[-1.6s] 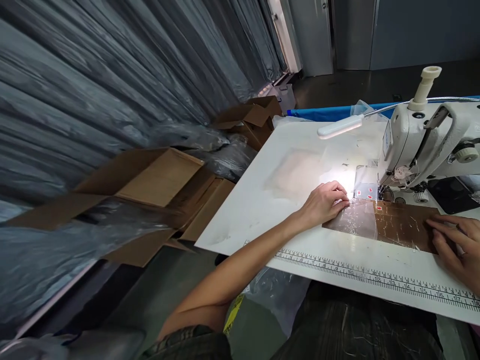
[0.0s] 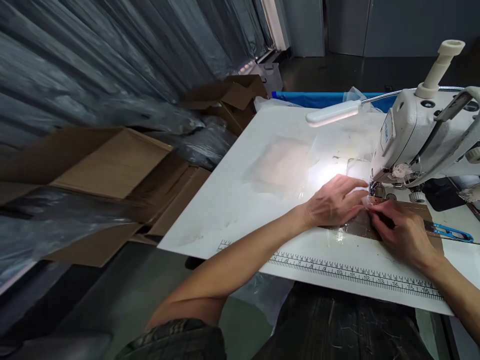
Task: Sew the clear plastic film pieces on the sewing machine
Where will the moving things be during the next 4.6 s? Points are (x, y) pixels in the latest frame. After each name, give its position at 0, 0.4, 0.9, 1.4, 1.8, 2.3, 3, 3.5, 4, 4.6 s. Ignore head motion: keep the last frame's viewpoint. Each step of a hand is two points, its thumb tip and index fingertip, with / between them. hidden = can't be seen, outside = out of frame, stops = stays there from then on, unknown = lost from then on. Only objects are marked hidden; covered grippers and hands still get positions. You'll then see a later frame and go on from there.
left hand: (364, 206)/(368, 198) (365, 215)/(362, 216) (367, 210)/(361, 212) (361, 212)/(357, 214) (362, 213)/(357, 214) (362, 213)/(357, 214) (361, 204)/(359, 203) (362, 210)/(363, 203) (365, 205)/(367, 196) (363, 203)/(365, 196)
right hand: (374, 212)/(366, 210) (383, 205)/(375, 204) (377, 211)/(366, 202) (377, 212)/(364, 201) (375, 213)/(364, 202) (386, 206)/(373, 199) (380, 219)/(366, 216) (379, 220)/(365, 216) (378, 214)/(367, 208) (378, 215)/(366, 206)

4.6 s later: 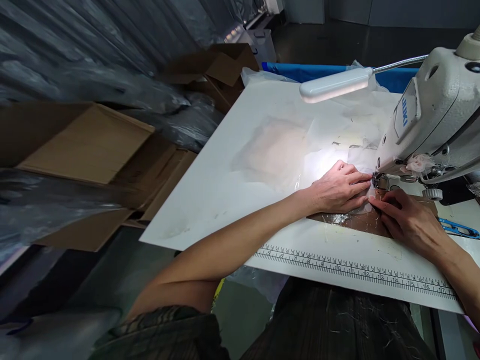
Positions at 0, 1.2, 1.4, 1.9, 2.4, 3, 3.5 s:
clear plastic film piece: (362, 190) (362, 190) (362, 191) (362, 190) (361, 185) (361, 178) (362, 174)
left hand: (365, 196)/(367, 188) (363, 206)/(360, 207) (363, 207)/(360, 207) (362, 209)/(360, 211) (363, 212)/(360, 209) (362, 205)/(362, 199) (364, 203)/(361, 193)

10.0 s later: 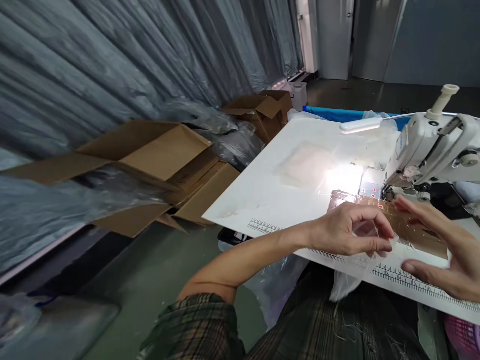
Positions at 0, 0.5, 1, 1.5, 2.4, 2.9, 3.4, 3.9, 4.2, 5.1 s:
clear plastic film piece: (361, 252) (368, 213) (370, 217) (371, 215) (363, 207) (368, 206) (370, 200) (371, 208) stops
left hand: (388, 245)/(387, 239) (358, 202)/(360, 192) (372, 213)/(374, 214) (373, 202)/(370, 208) (376, 190)/(371, 192) (365, 219)/(364, 220) (370, 196)/(368, 201) (371, 215)/(369, 217) (373, 214)/(371, 215) (377, 216)/(371, 216)
right hand: (397, 265)/(388, 201) (381, 217)/(377, 207) (392, 212)/(384, 212) (387, 211)/(379, 210) (377, 213)/(379, 209) (385, 212)/(375, 205) (386, 221)/(373, 214) (392, 221)/(377, 220) (390, 213)/(377, 205) (389, 217)/(376, 208)

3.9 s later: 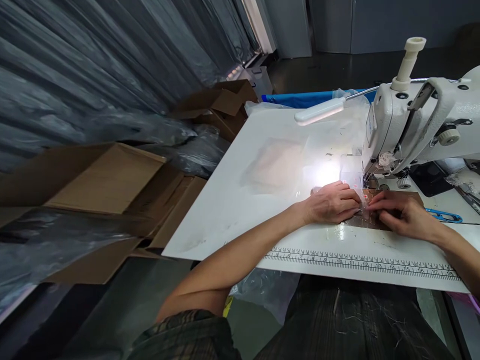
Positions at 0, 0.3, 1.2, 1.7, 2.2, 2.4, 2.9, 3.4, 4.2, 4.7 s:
left hand: (356, 208)/(354, 210) (357, 207)/(356, 207) (362, 209)/(356, 209) (360, 208)/(359, 208) (358, 206)/(353, 207) (359, 206)/(354, 207) (359, 208)/(354, 210) (359, 209)/(354, 210) (354, 189)/(349, 192) (356, 201)/(353, 198)
right hand: (378, 211)/(362, 212) (375, 202)/(361, 195) (374, 206)/(360, 198) (375, 205)/(360, 195) (374, 204)/(359, 194) (373, 202)/(361, 192) (373, 204)/(362, 194) (378, 205)/(362, 194) (377, 210)/(361, 208) (376, 210)/(360, 209)

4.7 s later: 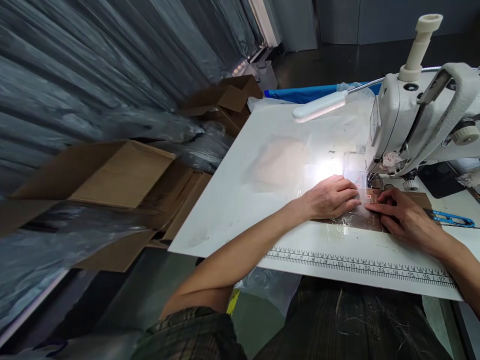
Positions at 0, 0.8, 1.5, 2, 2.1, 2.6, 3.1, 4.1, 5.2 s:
clear plastic film piece: (355, 196) (357, 190) (357, 189) (358, 187) (358, 187) (357, 187) (357, 187) (356, 179) (355, 170)
left hand: (359, 203)/(356, 199) (362, 199)/(360, 188) (358, 196)/(364, 186) (359, 195)/(364, 187) (359, 195)/(363, 188) (358, 207)/(357, 205) (357, 209)/(357, 208) (356, 208)/(359, 198) (361, 206)/(359, 185)
right hand: (380, 212)/(364, 210) (379, 210)/(363, 202) (379, 207)/(364, 199) (379, 206)/(364, 201) (379, 206)/(364, 201) (381, 206)/(365, 199) (380, 207)/(365, 199) (376, 203)/(367, 192) (388, 180)/(388, 198)

